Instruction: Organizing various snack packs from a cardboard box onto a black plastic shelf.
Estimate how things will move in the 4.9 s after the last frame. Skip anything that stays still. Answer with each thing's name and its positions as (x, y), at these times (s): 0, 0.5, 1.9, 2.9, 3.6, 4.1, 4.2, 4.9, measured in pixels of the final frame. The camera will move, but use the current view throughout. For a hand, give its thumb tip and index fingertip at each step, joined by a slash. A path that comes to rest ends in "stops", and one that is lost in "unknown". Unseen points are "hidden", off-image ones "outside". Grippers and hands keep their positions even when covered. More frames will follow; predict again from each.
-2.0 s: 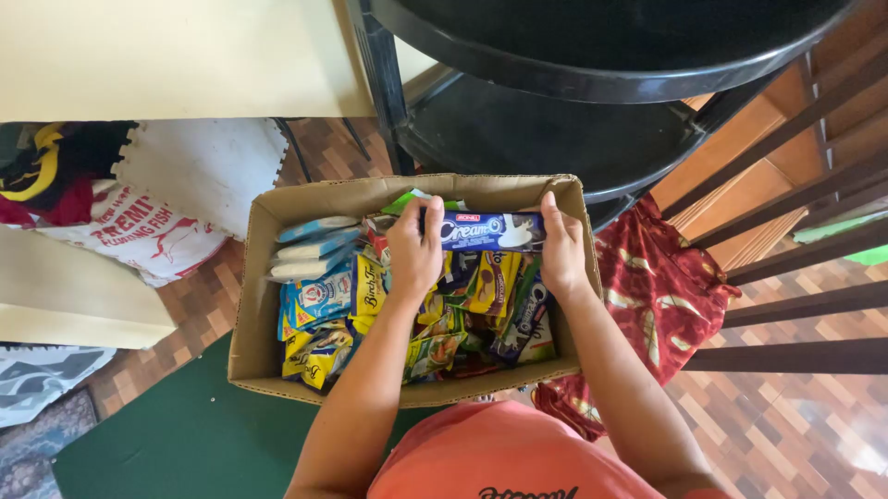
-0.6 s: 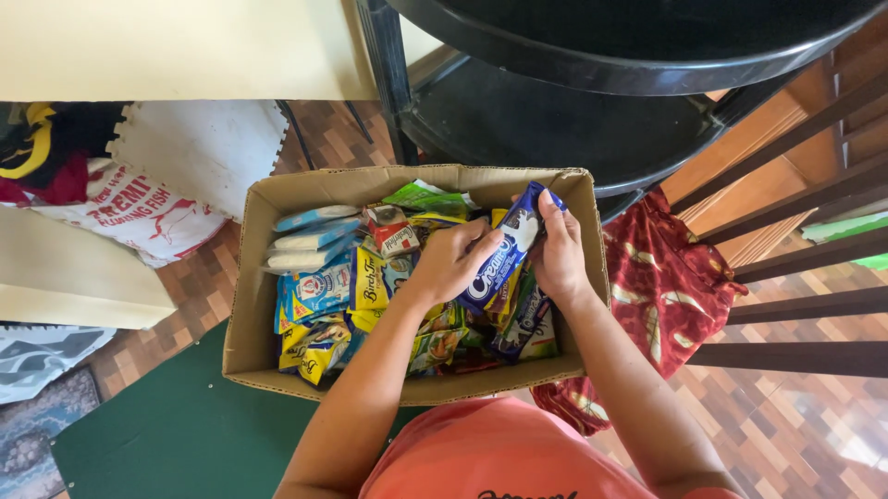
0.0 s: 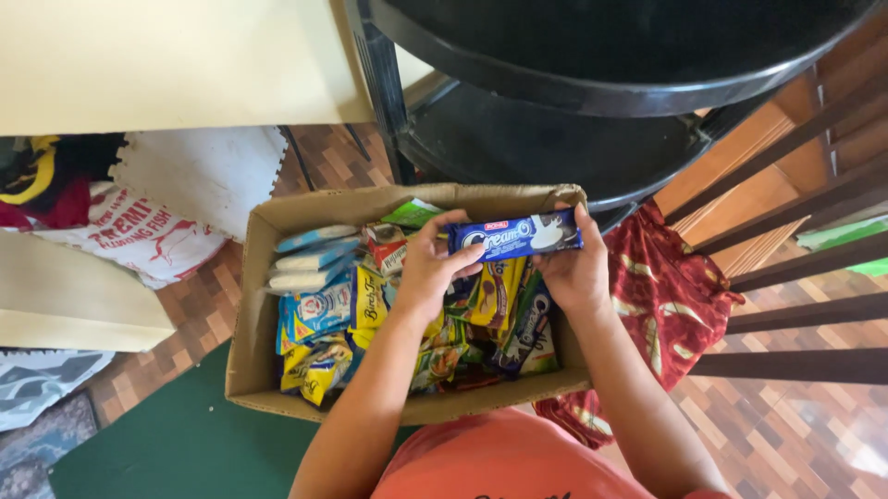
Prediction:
blue Cream-O cookie pack: (513, 236) (483, 238) (490, 238) (483, 259) (484, 263) (481, 251) (483, 246) (504, 223)
left hand: (480, 248)/(464, 217) (444, 238)/(441, 224) (426, 237)/(428, 221) (458, 267)/(451, 231) (453, 273)/(451, 237) (440, 259)/(432, 230) (440, 258)/(405, 214) (448, 251)/(437, 222)
right hand: (583, 209)/(561, 208) (552, 225)/(539, 219) (567, 226)/(539, 217) (518, 255)/(505, 227) (525, 261)/(512, 237) (527, 256)/(546, 213) (525, 262)/(554, 215) (552, 241)/(570, 210)

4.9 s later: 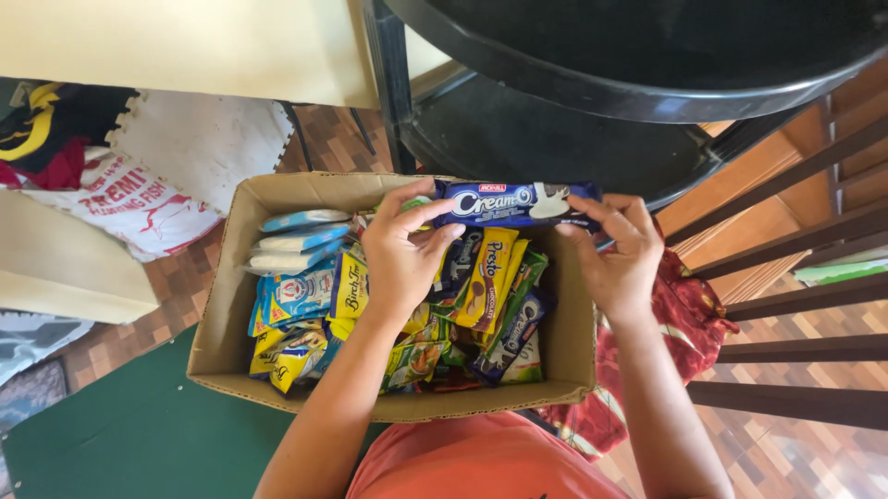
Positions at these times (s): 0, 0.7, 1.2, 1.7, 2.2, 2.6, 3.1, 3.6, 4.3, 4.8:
blue Cream-O cookie pack: (515, 204) outside outside outside outside outside outside outside hidden hidden
left hand: (461, 225)/(454, 196) outside outside outside outside outside outside outside outside (469, 235)/(464, 214)
right hand: (558, 227)/(577, 198) outside outside outside outside outside outside outside outside (504, 261)/(484, 228)

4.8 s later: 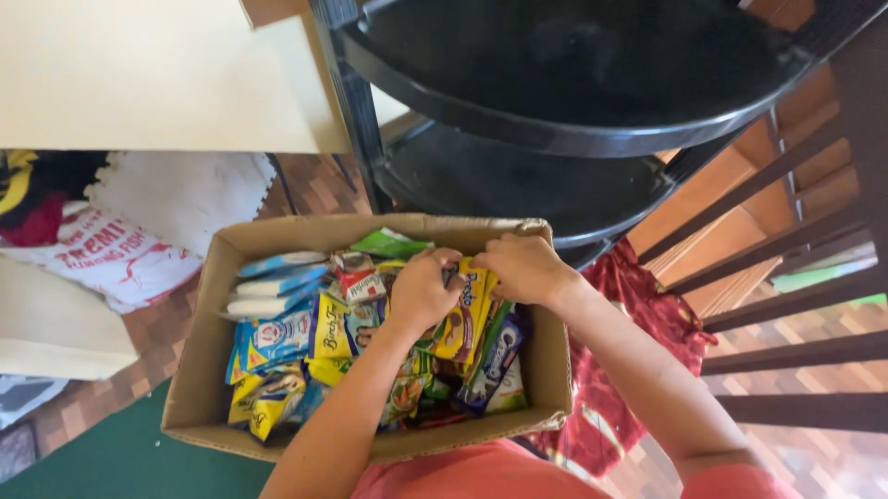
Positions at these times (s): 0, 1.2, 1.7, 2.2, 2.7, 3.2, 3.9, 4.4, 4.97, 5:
green Presto peanut butter pack: (490, 337) (482, 264) (489, 256) (483, 251) (484, 276) (440, 235) (474, 295) (485, 296) (478, 289) (478, 290)
left hand: (463, 277)/(458, 257) (487, 300)/(468, 244) (478, 278)/(479, 251) (440, 263)/(440, 242) (468, 298)/(470, 264) (454, 252)/(450, 239) (462, 278)/(459, 250) (478, 260)/(476, 267) (469, 253)/(462, 258) (468, 253)/(462, 259)
right hand: (497, 299)/(476, 269) (492, 293)/(496, 277) (500, 253)/(482, 259) (534, 236)/(502, 222) (533, 243)/(506, 231) (487, 284)/(478, 266) (505, 266)/(493, 262) (500, 261)/(489, 269) (486, 270)/(475, 261) (486, 270)/(475, 261)

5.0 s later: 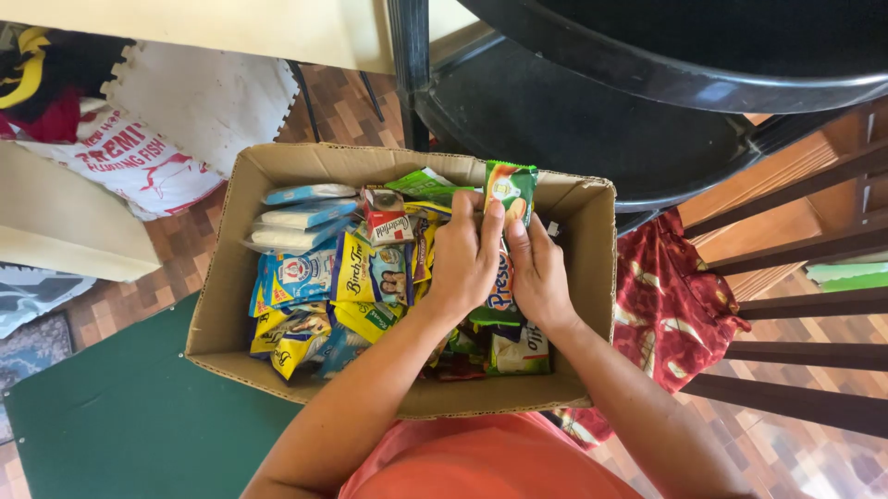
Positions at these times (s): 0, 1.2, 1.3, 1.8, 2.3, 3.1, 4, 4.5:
green Presto peanut butter pack: (504, 245) (483, 241) (481, 238) (497, 215) (501, 200) (505, 216) (510, 235) (506, 251)
left hand: (498, 202)/(488, 208) (453, 175)/(450, 202) (446, 171)/(450, 190) (487, 196)/(479, 214) (495, 203)/(488, 212) (493, 203)/(490, 225) (503, 207)/(493, 234) (506, 213)/(493, 234)
right hand: (515, 222)/(502, 210) (487, 249)/(476, 246) (486, 251)/(475, 248) (504, 227)/(494, 207) (514, 226)/(517, 194) (512, 222)/(508, 210) (521, 220)/(510, 216) (527, 219)/(514, 225)

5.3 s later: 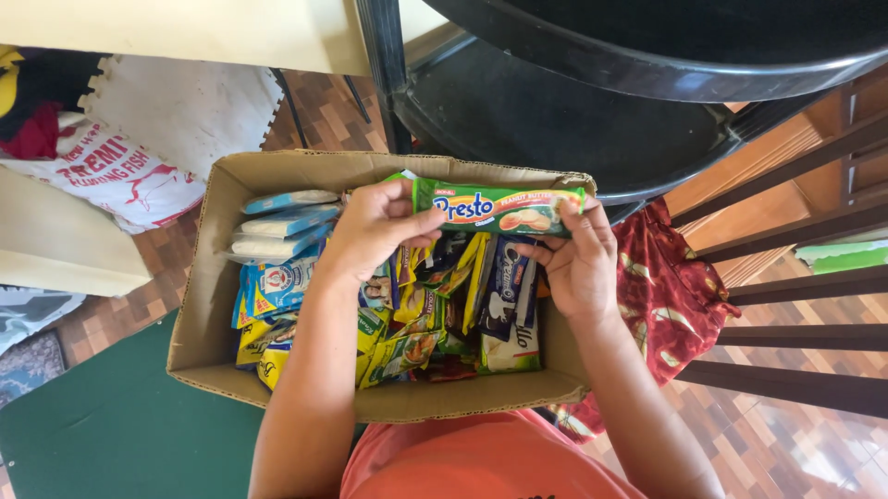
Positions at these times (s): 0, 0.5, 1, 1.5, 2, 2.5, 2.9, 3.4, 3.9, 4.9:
green Presto peanut butter pack: (499, 209) (499, 208) (501, 199) (558, 155) outside hidden outside outside outside hidden
left hand: (438, 215)/(439, 200) (463, 234)/(453, 186) (468, 220)/(462, 186) (511, 175)/(507, 132) outside unknown
right hand: (571, 205)/(565, 200) (516, 234)/(554, 199) (526, 237)/(542, 199) (589, 191)/(616, 142) outside unknown

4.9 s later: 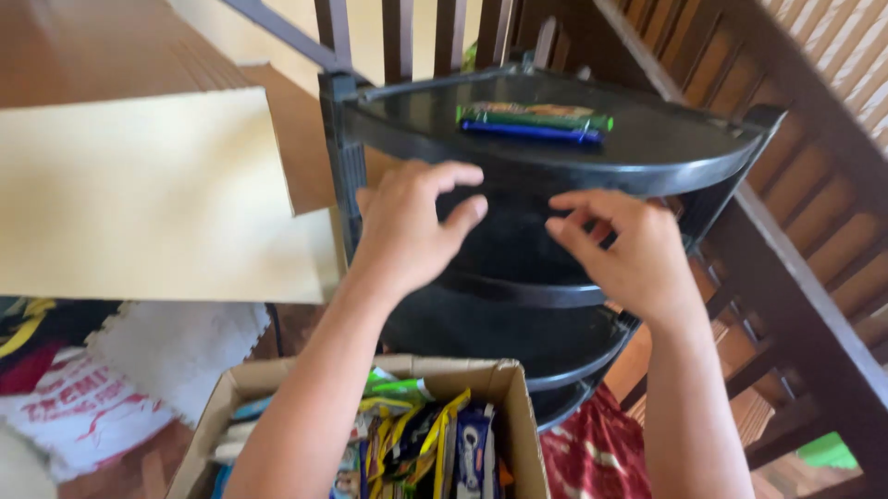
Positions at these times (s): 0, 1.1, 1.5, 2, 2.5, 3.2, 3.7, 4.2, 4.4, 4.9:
yellow Presto chocolate pack: (440, 427) (435, 408) (434, 403) (462, 416) (461, 404) (459, 412) (461, 439) (439, 397) (434, 390) (476, 412)
left hand: (481, 207)/(476, 183) (441, 464)/(447, 434) (434, 406)/(434, 366) (439, 395)/(438, 393) (454, 396)/(453, 408) (452, 384)/(452, 402) (457, 391)/(463, 402) (413, 376)/(437, 390) (392, 373)/(406, 375) (472, 422)/(460, 411)
right hand: (554, 227)/(558, 202) (471, 442)/(458, 419) (473, 410)/(466, 429) (473, 429)/(466, 399) (475, 396)/(462, 400) (467, 398)/(461, 399) (484, 393)/(465, 403) (450, 439)/(444, 421) (462, 427)/(465, 387) (491, 395)/(483, 391)

